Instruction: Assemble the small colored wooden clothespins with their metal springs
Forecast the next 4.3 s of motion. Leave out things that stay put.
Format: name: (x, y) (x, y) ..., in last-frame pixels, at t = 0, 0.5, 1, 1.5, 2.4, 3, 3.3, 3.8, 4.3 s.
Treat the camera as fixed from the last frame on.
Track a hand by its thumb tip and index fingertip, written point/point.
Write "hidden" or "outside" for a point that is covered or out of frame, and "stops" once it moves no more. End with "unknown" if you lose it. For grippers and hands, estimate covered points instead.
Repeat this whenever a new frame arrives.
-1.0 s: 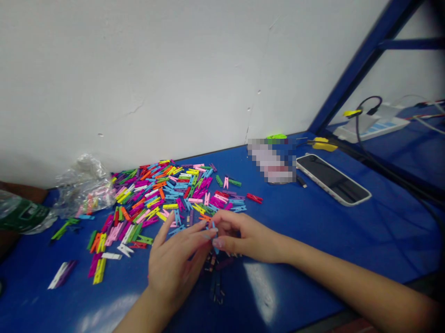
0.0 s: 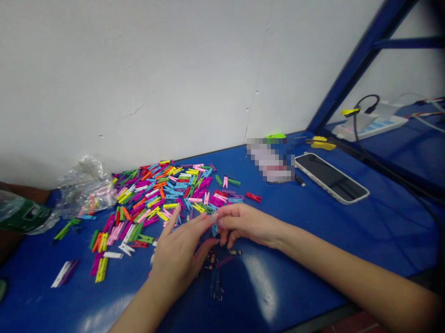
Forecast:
light blue wooden clothespin: (215, 227) (212, 228) (215, 232) (218, 234) (213, 231) (217, 234) (216, 234) (217, 236) (219, 239)
left hand: (211, 239)/(215, 221) (210, 237)/(213, 218) (215, 243)/(218, 219) (213, 244)/(217, 218) (213, 242)/(209, 216) (217, 246)/(213, 219) (219, 248)/(213, 219) (220, 250)/(215, 218) (221, 251)/(217, 221)
right hand: (217, 228)/(216, 228) (211, 226)/(215, 232) (211, 232)/(212, 233) (214, 234)/(210, 236) (212, 224)/(208, 232) (210, 232)/(218, 240) (212, 234)/(214, 242) (215, 226)/(217, 245) (215, 229)/(219, 251)

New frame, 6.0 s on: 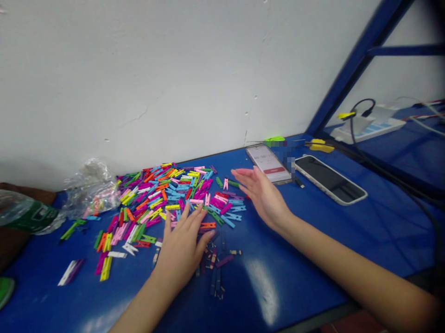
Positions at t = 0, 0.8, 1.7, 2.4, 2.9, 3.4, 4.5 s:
left hand: (211, 233)/(210, 211) (202, 228)/(195, 201) (193, 220)/(191, 202) (195, 221)/(193, 202) (196, 221)/(194, 202) (196, 221)/(194, 203) (196, 219)/(199, 210)
right hand: (254, 168)/(238, 172) (215, 237)/(206, 202) (198, 223)/(191, 207) (211, 255)/(210, 249) (222, 239)/(213, 231) (224, 254)/(222, 251) (215, 250)/(217, 247)

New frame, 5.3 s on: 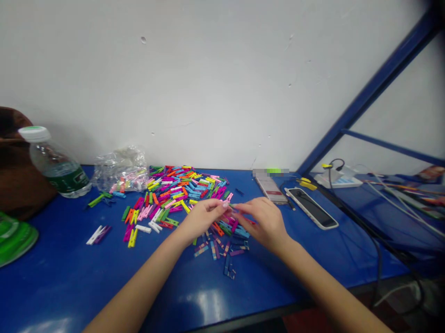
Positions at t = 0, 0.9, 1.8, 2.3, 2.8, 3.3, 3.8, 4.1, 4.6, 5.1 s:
purple wooden clothespin: (230, 208) hidden hidden hidden (222, 204) (226, 208) (225, 211) (221, 209) stops
left hand: (230, 206)/(230, 213) (225, 206)/(223, 205) (227, 225)/(224, 222) (226, 222)/(224, 220) (219, 211)/(217, 209) (223, 212)/(221, 209) (223, 216)/(223, 212) (220, 215)/(218, 206) (217, 210)/(215, 201) (217, 208)/(217, 201)
right hand: (236, 216)/(234, 210) (240, 203)/(238, 203) unknown

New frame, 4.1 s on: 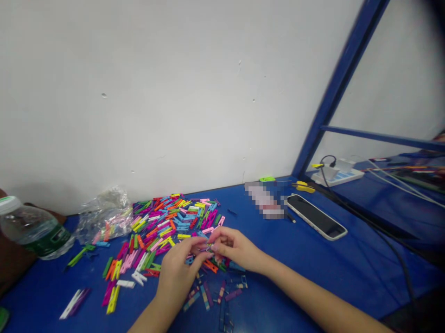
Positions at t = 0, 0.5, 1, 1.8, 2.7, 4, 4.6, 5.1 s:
left hand: (208, 254)/(205, 242) (203, 249)/(200, 239) (202, 248)/(201, 240) (202, 250)/(204, 244) (202, 249)/(204, 245) (205, 250)/(207, 246) stops
right hand: (211, 249)/(211, 245) (211, 252)/(209, 249) (214, 248)/(209, 246) (214, 250)/(210, 247) (214, 252)/(211, 249) (214, 250)/(212, 247) (216, 245)/(214, 244) (217, 241)/(217, 246)

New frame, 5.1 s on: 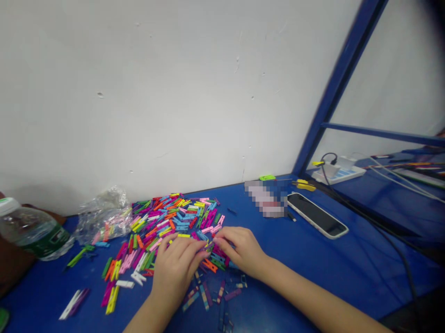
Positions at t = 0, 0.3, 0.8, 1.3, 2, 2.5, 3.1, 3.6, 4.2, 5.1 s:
left hand: (205, 251)/(208, 246) (206, 252)/(208, 246) (203, 249)/(207, 245) (204, 251)/(206, 246) (205, 250)/(203, 240) (205, 252)/(199, 240) (204, 252)/(201, 240) (204, 252)/(201, 239) (206, 255)/(206, 251) (205, 251)/(204, 249)
right hand: (216, 241)/(216, 246) (216, 240)/(217, 247) (215, 242)/(216, 249) (213, 240)/(215, 245) (211, 247)/(212, 246) (211, 250)/(208, 246) (212, 248)/(209, 245) (212, 250)/(207, 243) (212, 252)/(208, 249) (213, 250)/(209, 249)

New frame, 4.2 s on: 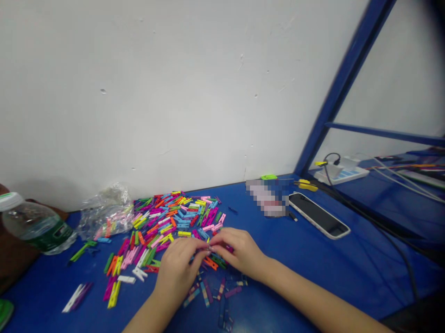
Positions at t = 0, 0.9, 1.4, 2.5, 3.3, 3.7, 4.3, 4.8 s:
left hand: (207, 252)/(207, 248) (206, 248)/(205, 246) (204, 251)/(208, 241) (203, 251)/(204, 241) (208, 251)/(198, 243) (209, 251)/(197, 243) (206, 248)/(205, 243) (206, 249)/(209, 247)

